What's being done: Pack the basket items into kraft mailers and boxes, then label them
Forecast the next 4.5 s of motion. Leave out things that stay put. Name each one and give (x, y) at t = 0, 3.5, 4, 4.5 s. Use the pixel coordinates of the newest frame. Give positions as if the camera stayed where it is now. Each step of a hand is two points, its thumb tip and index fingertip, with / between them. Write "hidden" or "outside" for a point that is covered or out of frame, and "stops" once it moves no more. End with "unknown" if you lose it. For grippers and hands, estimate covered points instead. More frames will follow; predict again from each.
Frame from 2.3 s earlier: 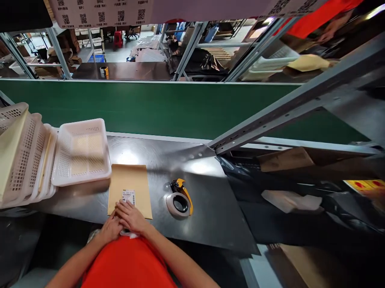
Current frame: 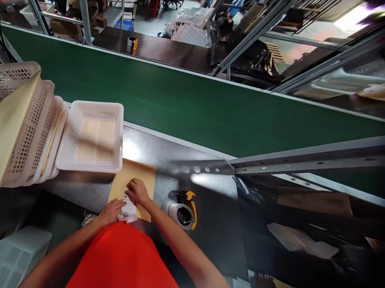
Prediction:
white shipping label: (129, 205) (169, 96) stops
kraft padded mailer: hidden (76, 166) (94, 136) (112, 130)
right hand: (127, 188)/(127, 187) (91, 206)/(89, 206) (96, 161)/(97, 156) (133, 142)/(133, 141)

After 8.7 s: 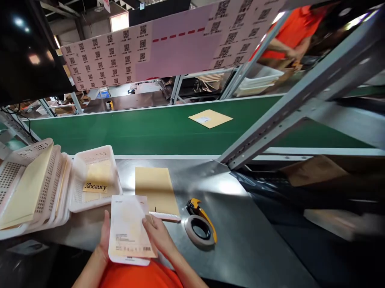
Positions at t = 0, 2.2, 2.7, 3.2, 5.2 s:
pale pink product sachet: (131, 226) (150, 207) (161, 202) (181, 250) (145, 241)
small Sbeauty kraft envelope: (97, 179) hidden (116, 156) hidden (148, 200)
right hand: (140, 217)/(139, 222) (156, 215)/(158, 214) (160, 213)/(169, 210) (181, 268)/(192, 265) (155, 251)/(150, 233)

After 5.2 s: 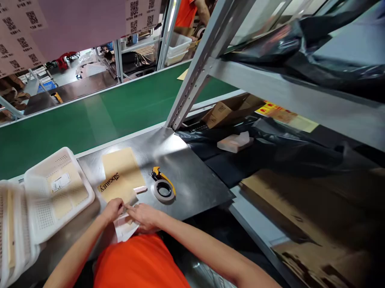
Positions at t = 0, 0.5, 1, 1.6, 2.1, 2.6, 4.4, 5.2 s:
pale pink product sachet: (126, 227) (131, 221) (138, 216) (132, 230) (127, 243) (131, 247) hidden hidden
small Sbeauty kraft envelope: (118, 190) (120, 192) (121, 200) (124, 194) (118, 214) (120, 221) (77, 266) (158, 213)
left hand: (122, 208)/(123, 210) (119, 207)/(122, 209) (127, 212)/(131, 210) (137, 222)/(138, 221) (122, 221)/(122, 220) (123, 236)/(122, 234) (110, 247)/(115, 246) (118, 190)/(121, 192)
right hand: (136, 231)/(128, 217) (143, 234)/(133, 215) (142, 224)/(143, 219) (138, 216)/(144, 198) (130, 249)/(129, 220) (137, 237)/(131, 223) (117, 250)/(111, 238) (164, 207)/(159, 207)

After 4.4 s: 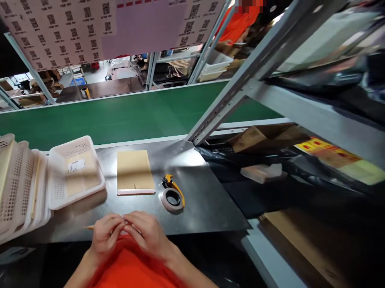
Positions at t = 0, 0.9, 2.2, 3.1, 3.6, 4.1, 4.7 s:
kraft padded mailer: (135, 172) (137, 171) (130, 206) (124, 205) (124, 204) (122, 201) (124, 200)
small Sbeauty kraft envelope: (91, 228) (165, 214) hidden hidden hidden hidden hidden
left hand: (121, 223)/(125, 224) (129, 185)/(130, 187) (119, 214)/(117, 218) (109, 224)/(110, 222) (109, 237)/(114, 233) (109, 227)/(108, 234) (118, 248)/(123, 228)
right hand: (128, 227)/(123, 216) (173, 210)/(167, 210) (129, 232)/(132, 236) (160, 254)/(167, 266) (163, 252)/(157, 239) (143, 221)/(145, 225) (137, 237)/(129, 222)

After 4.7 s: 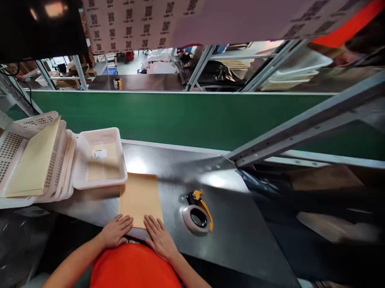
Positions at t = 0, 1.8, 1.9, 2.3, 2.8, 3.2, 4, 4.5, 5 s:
white shipping label: (100, 154) (153, 219) (153, 225) (150, 230) (153, 238) (148, 240) (141, 215) stops
left hand: (127, 244)/(136, 227) (159, 209)/(154, 210) (160, 213)/(156, 212) (152, 211)/(151, 214) unknown
right hand: (148, 240)/(142, 223) (160, 213)/(158, 206) (160, 209)/(155, 204) (154, 213)/(149, 213) (154, 223)/(149, 221) (153, 229)/(150, 230) (149, 207)/(150, 200) (150, 208)/(147, 200) (152, 207)/(149, 203)

